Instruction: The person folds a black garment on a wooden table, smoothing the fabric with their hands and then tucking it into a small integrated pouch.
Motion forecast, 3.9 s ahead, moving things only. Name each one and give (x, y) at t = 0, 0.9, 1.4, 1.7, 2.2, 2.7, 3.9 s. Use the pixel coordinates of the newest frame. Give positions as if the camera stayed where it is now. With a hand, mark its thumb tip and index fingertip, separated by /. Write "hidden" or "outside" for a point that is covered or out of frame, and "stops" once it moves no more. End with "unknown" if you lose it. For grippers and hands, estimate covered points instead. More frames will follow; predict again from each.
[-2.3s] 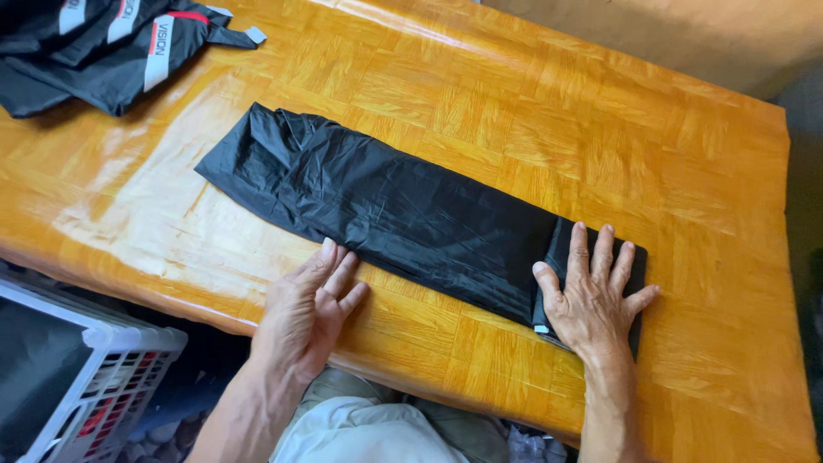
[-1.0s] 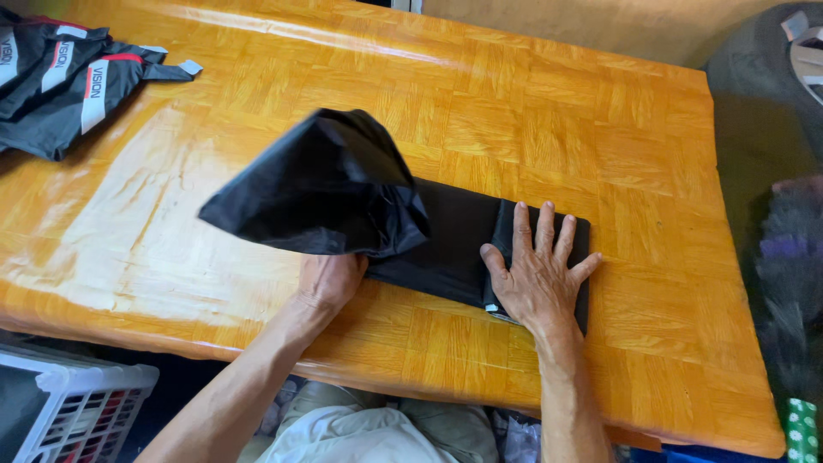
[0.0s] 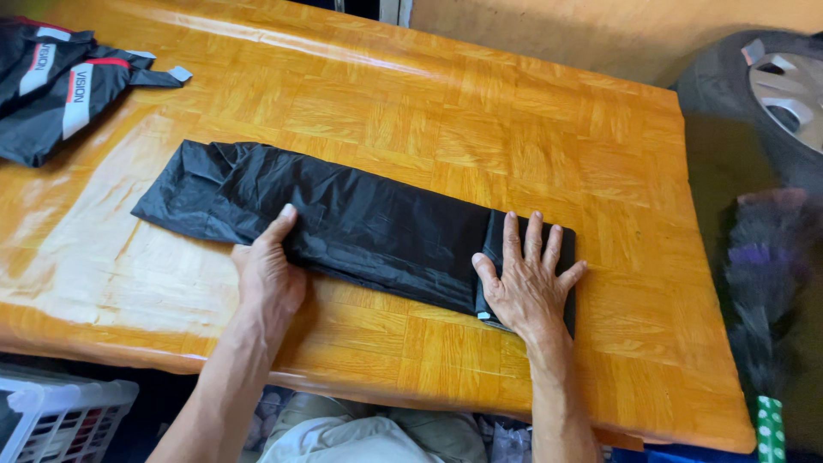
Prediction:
black nylon garment: (363, 231) (345, 224) (331, 224) (305, 217) (288, 217) (291, 218) (348, 224)
left hand: (296, 199)/(277, 206) (489, 267)/(482, 268) (480, 272)/(481, 255) (459, 276)/(470, 261) (403, 238)/(394, 201) (406, 252)/(410, 213) (443, 275)/(438, 242)
right hand: (479, 257)/(510, 218) (486, 271)/(532, 219) (580, 219)/(555, 208) (479, 194)/(484, 184) (412, 209)/(422, 200) (437, 201)/(442, 176) (450, 204)/(450, 197)

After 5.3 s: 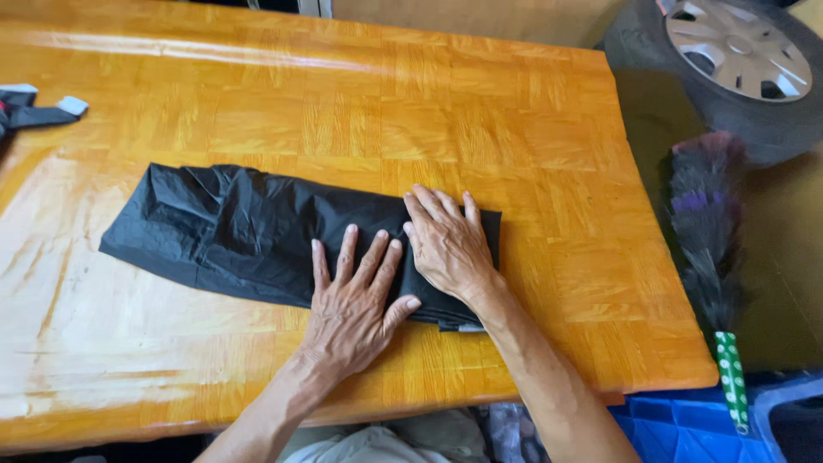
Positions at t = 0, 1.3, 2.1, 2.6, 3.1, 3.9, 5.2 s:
black nylon garment: (304, 240) (293, 240) (312, 239) (317, 243) (323, 247) (382, 242) (389, 253)
left hand: (420, 301)/(396, 246) (424, 283)/(419, 220) (349, 298)/(322, 296) (293, 310)/(262, 292) (311, 223)/(268, 239) (297, 266)/(344, 211) (388, 253)/(395, 195)
right hand: (406, 228)/(405, 195) (414, 212)/(422, 185) (405, 203)/(422, 202) (412, 198)/(430, 205) (410, 197)/(428, 199) (421, 209)/(426, 203) (421, 194)/(433, 192)

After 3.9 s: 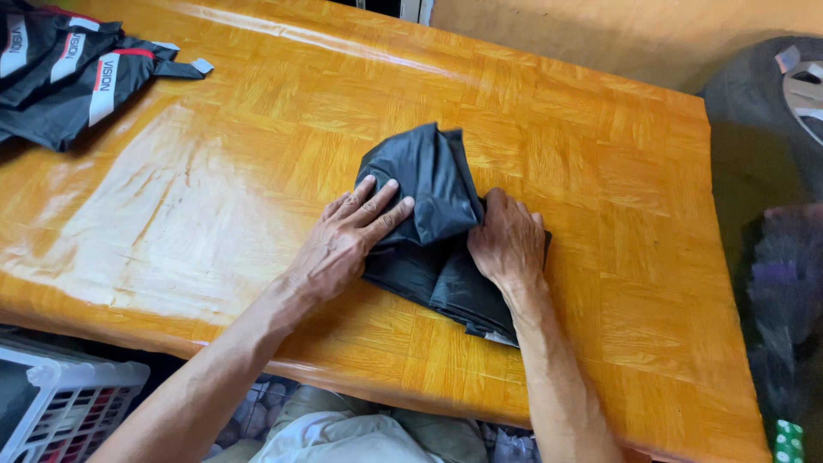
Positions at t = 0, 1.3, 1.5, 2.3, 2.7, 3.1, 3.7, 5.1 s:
left hand: (356, 242)/(409, 201) (442, 247)/(461, 195) (445, 260)/(471, 206) (455, 283)/(477, 233) (449, 295)/(472, 229) (445, 299)/(469, 218) (457, 287)/(477, 207) (473, 290)/(482, 218)
right hand: (482, 216)/(488, 211) (485, 201)/(496, 203) (493, 199)/(500, 203) (501, 196)/(501, 210) (491, 196)/(495, 207) (485, 196)/(492, 198) (479, 210)/(488, 186) (501, 250)/(531, 225)

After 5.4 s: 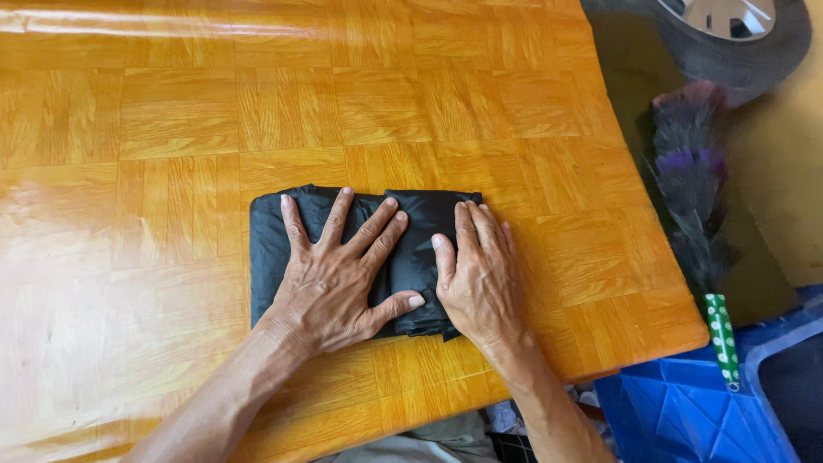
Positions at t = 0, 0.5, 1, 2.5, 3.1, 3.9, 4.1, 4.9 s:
black nylon garment: (373, 262) (371, 265) (376, 263) (317, 271) (308, 279) (298, 220) (308, 212) (279, 237)
left hand: (422, 303)/(405, 215) (422, 304)/(405, 217) (390, 272)/(394, 217) (284, 209)/(288, 210) (274, 213)/(261, 190) (274, 240)/(166, 132) (329, 269)/(237, 155) (278, 241)/(272, 197)
right hand: (437, 239)/(459, 203) (435, 234)/(463, 198) (483, 211)/(496, 190) (318, 157)/(337, 196) (256, 187)/(294, 180) (357, 155)/(331, 145) (337, 199)/(347, 157) (186, 318)/(267, 235)

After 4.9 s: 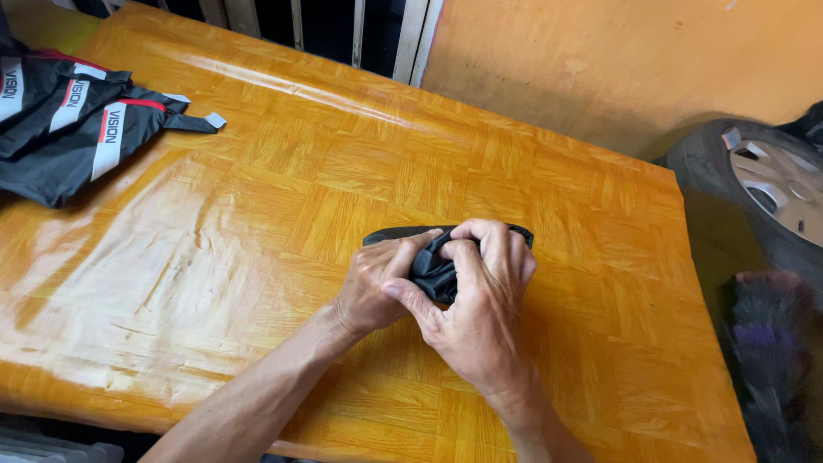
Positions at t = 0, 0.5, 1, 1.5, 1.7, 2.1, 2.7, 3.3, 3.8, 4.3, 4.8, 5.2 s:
black nylon garment: (441, 261) (440, 230) (434, 252) (426, 320) (396, 331) (407, 323) (410, 331) (441, 286) (442, 284) (448, 299) (459, 308) (461, 308)
left hand: (430, 266)/(434, 236) (421, 260)/(407, 227) (432, 273)/(424, 246) (451, 310)/(437, 260) (437, 310)/(418, 252) (424, 254)/(387, 270) (409, 270)/(386, 274) (387, 262)/(364, 279) (396, 288)/(390, 226) (443, 331)/(445, 300) (445, 344)/(445, 313) (450, 343)/(443, 313)
right hand: (383, 287)/(444, 255) (394, 270)/(439, 273) (393, 267)/(446, 201) (409, 247)/(448, 256) (423, 228)/(438, 255) (426, 222)/(436, 252) (389, 259)/(406, 224) (352, 305)/(378, 242) (441, 295)/(462, 248) (477, 321)/(524, 258) (503, 337)/(540, 308) (503, 332)/(552, 310)

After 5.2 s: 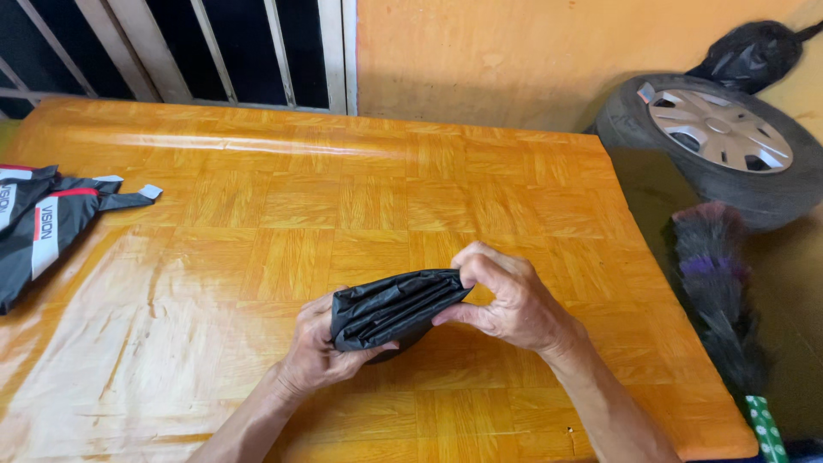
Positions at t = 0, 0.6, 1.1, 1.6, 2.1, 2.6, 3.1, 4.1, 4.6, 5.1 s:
black nylon garment: (396, 311) (400, 316) (394, 322) (380, 328) (375, 338) (389, 329) (381, 329) (382, 298) (361, 279) (369, 276)
left hand: (395, 346)/(383, 320) (377, 333)/(367, 335) (391, 345)/(376, 334) (383, 344)/(369, 329) (383, 345)/(367, 331) (376, 293)/(344, 303) (368, 285)/(336, 250) (372, 285)/(346, 237) (343, 259)/(318, 228) (339, 260)/(321, 237)
right hand: (436, 324)/(473, 292) (434, 314)/(460, 293) (403, 359)/(438, 314) (333, 338)/(362, 335) (305, 320)/(362, 321) (337, 245)/(357, 266) (328, 229)/(357, 264) (391, 217)/(403, 242) (354, 266)/(380, 254) (318, 299)/(326, 247)

